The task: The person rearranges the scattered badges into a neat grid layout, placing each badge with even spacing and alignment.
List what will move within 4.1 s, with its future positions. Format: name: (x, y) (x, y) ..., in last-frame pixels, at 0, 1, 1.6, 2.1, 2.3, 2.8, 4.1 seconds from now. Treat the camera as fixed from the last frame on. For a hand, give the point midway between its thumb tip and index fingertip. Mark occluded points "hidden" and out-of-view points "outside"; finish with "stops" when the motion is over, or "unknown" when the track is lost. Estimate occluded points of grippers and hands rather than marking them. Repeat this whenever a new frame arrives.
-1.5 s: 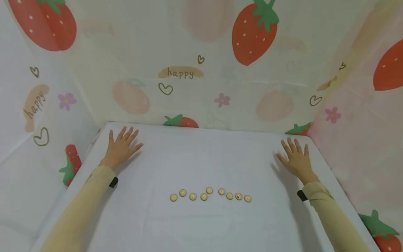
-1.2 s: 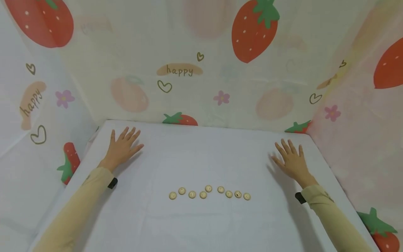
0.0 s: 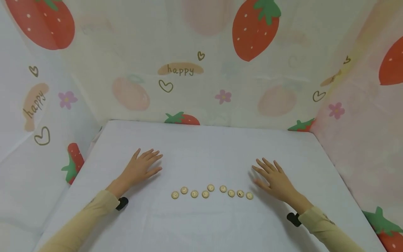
round gold badge: (175, 195) (175, 195) (175, 195) (175, 194) (175, 194) (174, 191) (171, 168)
left hand: (163, 160) (173, 179) (175, 190) (175, 191) (175, 191) (174, 186) (171, 165)
right hand: (248, 171) (241, 188) (242, 192) stops

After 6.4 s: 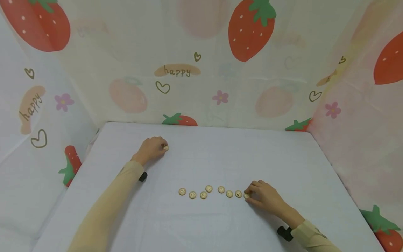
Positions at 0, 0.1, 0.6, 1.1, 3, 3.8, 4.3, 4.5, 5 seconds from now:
left hand: (167, 146) (167, 146) (166, 146) (164, 147) (180, 167) (183, 185) stops

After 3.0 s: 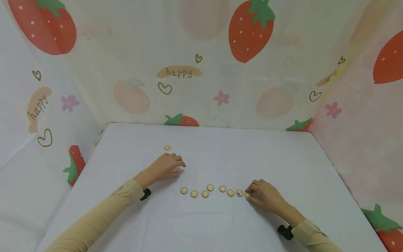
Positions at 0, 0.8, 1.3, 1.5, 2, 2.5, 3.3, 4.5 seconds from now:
round gold badge: (184, 190) (184, 190) (184, 192) (184, 192) (185, 190) (183, 181) (183, 167) (183, 153)
left hand: (182, 167) (184, 184) (184, 188) (184, 188) (184, 186) (184, 177) (182, 164) (182, 151)

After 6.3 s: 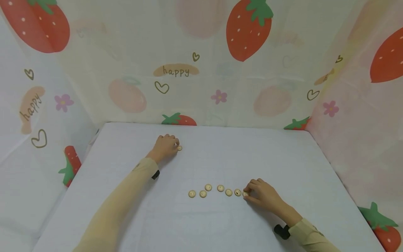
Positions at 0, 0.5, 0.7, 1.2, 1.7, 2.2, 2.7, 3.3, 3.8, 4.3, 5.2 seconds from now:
left hand: (179, 145) (180, 146) (180, 146) (180, 149) (181, 155) (182, 162) (185, 170) (189, 183) (191, 188) (192, 189) (190, 182)

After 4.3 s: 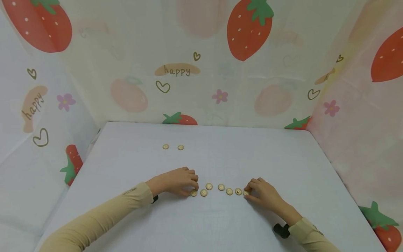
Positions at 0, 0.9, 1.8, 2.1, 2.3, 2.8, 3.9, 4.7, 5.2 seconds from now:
round gold badge: (194, 193) (193, 185) (193, 171) (193, 167) (193, 164) (193, 158) (194, 150) stops
left hand: (192, 188) (191, 181) (190, 167) (191, 163) (191, 161) (191, 156) (191, 148) stops

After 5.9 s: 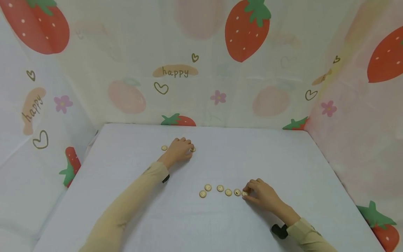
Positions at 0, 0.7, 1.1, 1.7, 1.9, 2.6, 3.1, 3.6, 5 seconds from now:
round gold badge: (203, 194) (203, 194) (203, 194) (203, 194) (203, 194) (203, 194) (204, 194) (202, 195) (194, 180)
left hand: (191, 150) (193, 158) (195, 163) (196, 170) (196, 173) (200, 183) (201, 189) (201, 189) (193, 175)

